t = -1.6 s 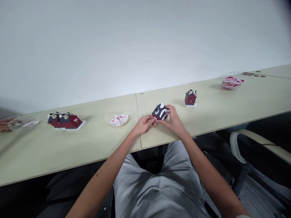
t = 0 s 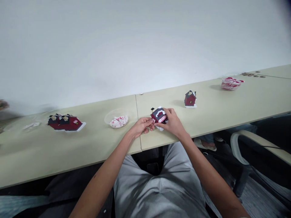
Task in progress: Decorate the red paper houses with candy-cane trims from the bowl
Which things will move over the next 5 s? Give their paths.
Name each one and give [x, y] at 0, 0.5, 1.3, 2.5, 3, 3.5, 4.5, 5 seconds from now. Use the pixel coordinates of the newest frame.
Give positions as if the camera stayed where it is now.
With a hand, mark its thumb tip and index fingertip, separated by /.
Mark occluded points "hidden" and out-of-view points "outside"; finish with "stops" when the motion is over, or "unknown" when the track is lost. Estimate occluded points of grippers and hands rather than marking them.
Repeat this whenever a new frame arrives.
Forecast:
red paper house with grey roof: [159, 117] [159, 117] [160, 115] [127, 139] [84, 138] [48, 136] [42, 138] [42, 138]
red paper house with grey roof: [190, 99] [190, 99] [190, 99] [190, 99] [189, 100] [182, 105] [159, 114] [157, 116]
small red-and-white candy-cane trim: [153, 121] [153, 120] [155, 117] [127, 146] hidden hidden [45, 137] [45, 137]
left hand: [155, 120]/[155, 125] [155, 120]/[154, 125] [157, 117]/[155, 123] [127, 145]/[119, 128] unknown
right hand: [155, 125]/[160, 108] [155, 124]/[160, 108] [157, 122]/[162, 108] [173, 114]/[172, 102] [186, 102]/[194, 90] [179, 107]/[182, 95] [159, 121]/[162, 107] [155, 120]/[160, 104]

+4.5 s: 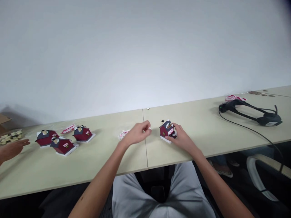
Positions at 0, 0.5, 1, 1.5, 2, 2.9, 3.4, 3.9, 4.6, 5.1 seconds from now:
small red-and-white candy-cane trim: hidden [159, 133] [159, 133] [159, 133] [159, 134] [160, 134] [161, 134] [162, 134] [163, 137] [164, 137]
left hand: [150, 131]/[149, 132] [161, 137]/[158, 137] [159, 134]/[161, 132] [160, 135]/[162, 133] [161, 136]/[162, 134] [162, 136]/[162, 133] [162, 135]/[160, 130] [163, 136]/[160, 126] [165, 139]/[162, 126] [165, 139]/[163, 126]

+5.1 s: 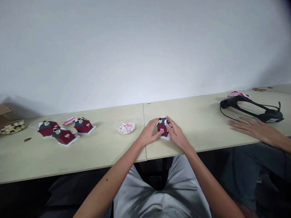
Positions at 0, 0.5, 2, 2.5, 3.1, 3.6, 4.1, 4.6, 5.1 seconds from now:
right hand: [167, 126]/[166, 117] [167, 125]/[165, 119] [165, 129]/[162, 121] [168, 127]/[163, 124] [168, 127]/[165, 125] stops

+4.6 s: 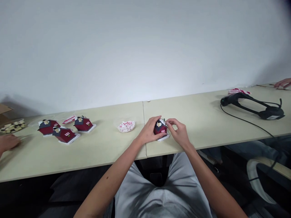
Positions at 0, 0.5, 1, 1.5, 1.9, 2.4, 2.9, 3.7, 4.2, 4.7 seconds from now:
red paper house with grey roof: [161, 128] [160, 129] [160, 128] [160, 128] [160, 128] [160, 128] [161, 130] [39, 158] [37, 149] [33, 148]
small red-and-white candy-cane trim: [163, 131] [163, 132] [163, 131] [163, 131] [163, 131] [163, 131] [163, 133] [47, 154] [45, 150] [42, 145]
left hand: [166, 135]/[163, 117] [166, 135]/[163, 117] [166, 135]/[163, 118] [166, 135]/[162, 117] [166, 134]/[163, 120] [166, 134]/[163, 121] [165, 136]/[164, 121] [54, 151]/[30, 149] [53, 141]/[33, 142] [75, 173]/[71, 179]
right hand: [168, 124]/[166, 123] [167, 125]/[164, 124] [167, 125]/[164, 123] [167, 125]/[164, 120] [167, 125]/[164, 122] [167, 125]/[164, 122] [167, 127]/[164, 125] [192, 158]/[186, 146] unknown

